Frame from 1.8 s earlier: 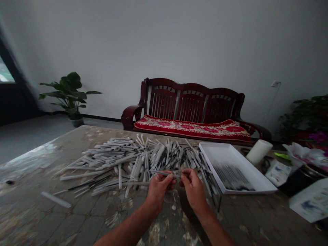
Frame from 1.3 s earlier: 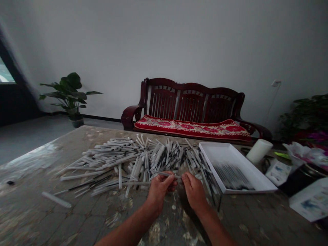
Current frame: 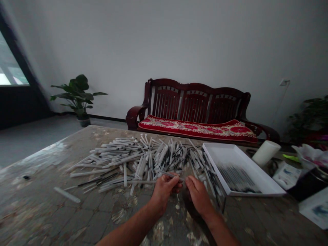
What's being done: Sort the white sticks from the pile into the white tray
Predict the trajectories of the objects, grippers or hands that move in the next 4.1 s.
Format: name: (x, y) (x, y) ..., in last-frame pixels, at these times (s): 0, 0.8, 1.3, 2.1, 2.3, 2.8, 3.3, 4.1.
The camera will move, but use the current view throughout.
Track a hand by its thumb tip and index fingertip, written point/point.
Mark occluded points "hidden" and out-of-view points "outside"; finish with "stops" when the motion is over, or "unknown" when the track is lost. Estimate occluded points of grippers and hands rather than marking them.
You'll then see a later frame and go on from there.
translucent white pen barrel: (174, 177) (163, 168) (168, 171) (171, 173) (173, 173) (172, 173) (173, 174) (185, 182)
translucent pen cap: hidden hidden hidden (193, 174) (188, 175) (186, 175) (185, 178) hidden
left hand: (181, 177)/(178, 177) (167, 169)/(169, 168) (172, 169)/(170, 169) (174, 170)/(171, 172) (175, 171)/(172, 172) (174, 170)/(171, 172) (175, 171)/(172, 173) (179, 191)/(188, 185)
right hand: (186, 178)/(186, 189) (195, 182)/(192, 182) (208, 182)/(201, 179) (196, 173)/(197, 171) (193, 174)/(194, 173) (189, 175)/(188, 172) (188, 179)/(184, 178) (186, 178)/(183, 181)

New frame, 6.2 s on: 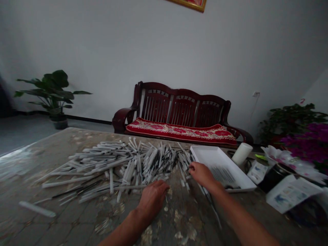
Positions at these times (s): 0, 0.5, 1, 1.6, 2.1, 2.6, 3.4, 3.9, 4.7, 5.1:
translucent white pen barrel: hidden hidden hidden (164, 180) (160, 180) (158, 177) (152, 173) (154, 173) (165, 178) (159, 174)
left hand: (165, 190)/(170, 192) (166, 189)/(169, 192) (168, 188)/(173, 187) (172, 182)/(169, 189) (164, 175)/(164, 180) (161, 172)/(158, 174) (153, 169)/(151, 173) (154, 168)/(153, 173) (165, 177)/(164, 179) (157, 172)/(156, 173)
right hand: (192, 170)/(189, 169) (184, 174)/(184, 172) unknown

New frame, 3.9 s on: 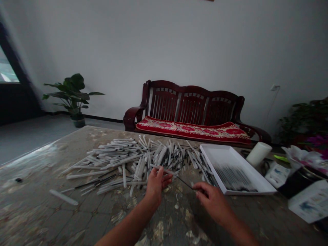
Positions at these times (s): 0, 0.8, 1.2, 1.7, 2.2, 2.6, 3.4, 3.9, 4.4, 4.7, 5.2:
translucent white pen barrel: (163, 170) (175, 176) (168, 171) (185, 190) (171, 173) (175, 175) stops
left hand: (164, 166)/(163, 170) (175, 174)/(174, 176) (167, 169)/(166, 170) (185, 185)/(183, 187) (172, 170)/(170, 172) (175, 172)/(172, 173) (176, 171)/(173, 173) (176, 172)/(173, 174) (173, 172)/(171, 172) (174, 173)/(172, 173) (177, 173)/(174, 174)
right hand: (197, 193)/(191, 190) (187, 177)/(186, 176) (188, 163)/(184, 163) (186, 166)/(185, 166) (191, 184)/(192, 184) (187, 181)/(188, 181) (188, 182)/(188, 182) (188, 180)/(189, 180) (189, 178)/(189, 176) stops

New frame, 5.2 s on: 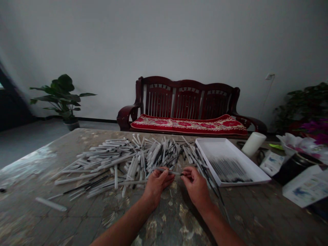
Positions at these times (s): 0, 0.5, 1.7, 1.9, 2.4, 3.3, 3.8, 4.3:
translucent pen cap: hidden hidden hidden hidden hidden (188, 180) (187, 176) (182, 178)
right hand: (184, 176)/(183, 171) (184, 176)/(178, 169) (184, 174)/(184, 183) (183, 175)/(183, 184) (184, 174)/(184, 187) (190, 181)/(191, 177) (188, 177)/(187, 176) (186, 178)/(183, 178)

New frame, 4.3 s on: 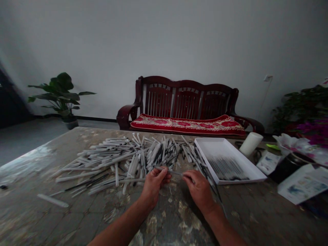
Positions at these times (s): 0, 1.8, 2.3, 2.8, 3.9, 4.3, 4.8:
translucent white pen barrel: (169, 172) (238, 150) (244, 167) hidden hidden hidden hidden
long white pen stick: (133, 180) (133, 180) (133, 180) (133, 180) (127, 193) (124, 202) (125, 202)
left hand: (169, 169)/(167, 170) (184, 203)/(193, 209) (184, 203)/(191, 210) (180, 198)/(187, 202) (166, 183)/(171, 183) stops
right hand: (185, 176)/(182, 176) (237, 156)/(234, 156) (245, 165)/(242, 164) unknown

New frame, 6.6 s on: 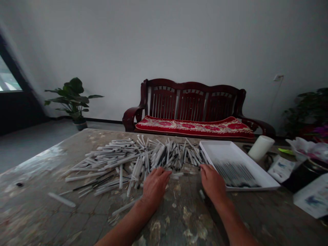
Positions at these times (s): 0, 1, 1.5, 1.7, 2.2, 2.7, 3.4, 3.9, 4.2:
translucent white pen barrel: (173, 175) (173, 176) (176, 176) (177, 172) (164, 171) (167, 173) (170, 173) stops
left hand: (168, 178)/(171, 174) (166, 179)/(172, 173) (174, 182)/(179, 177) (180, 183)/(182, 181) (164, 171)/(165, 173) (168, 170)/(166, 174) (171, 170)/(169, 172) stops
right hand: (203, 170)/(198, 168) (197, 175)/(192, 176) (185, 174)/(181, 169) (190, 172)/(190, 162) (197, 168)/(193, 163) (200, 169)/(197, 171) (183, 176)/(183, 173) stops

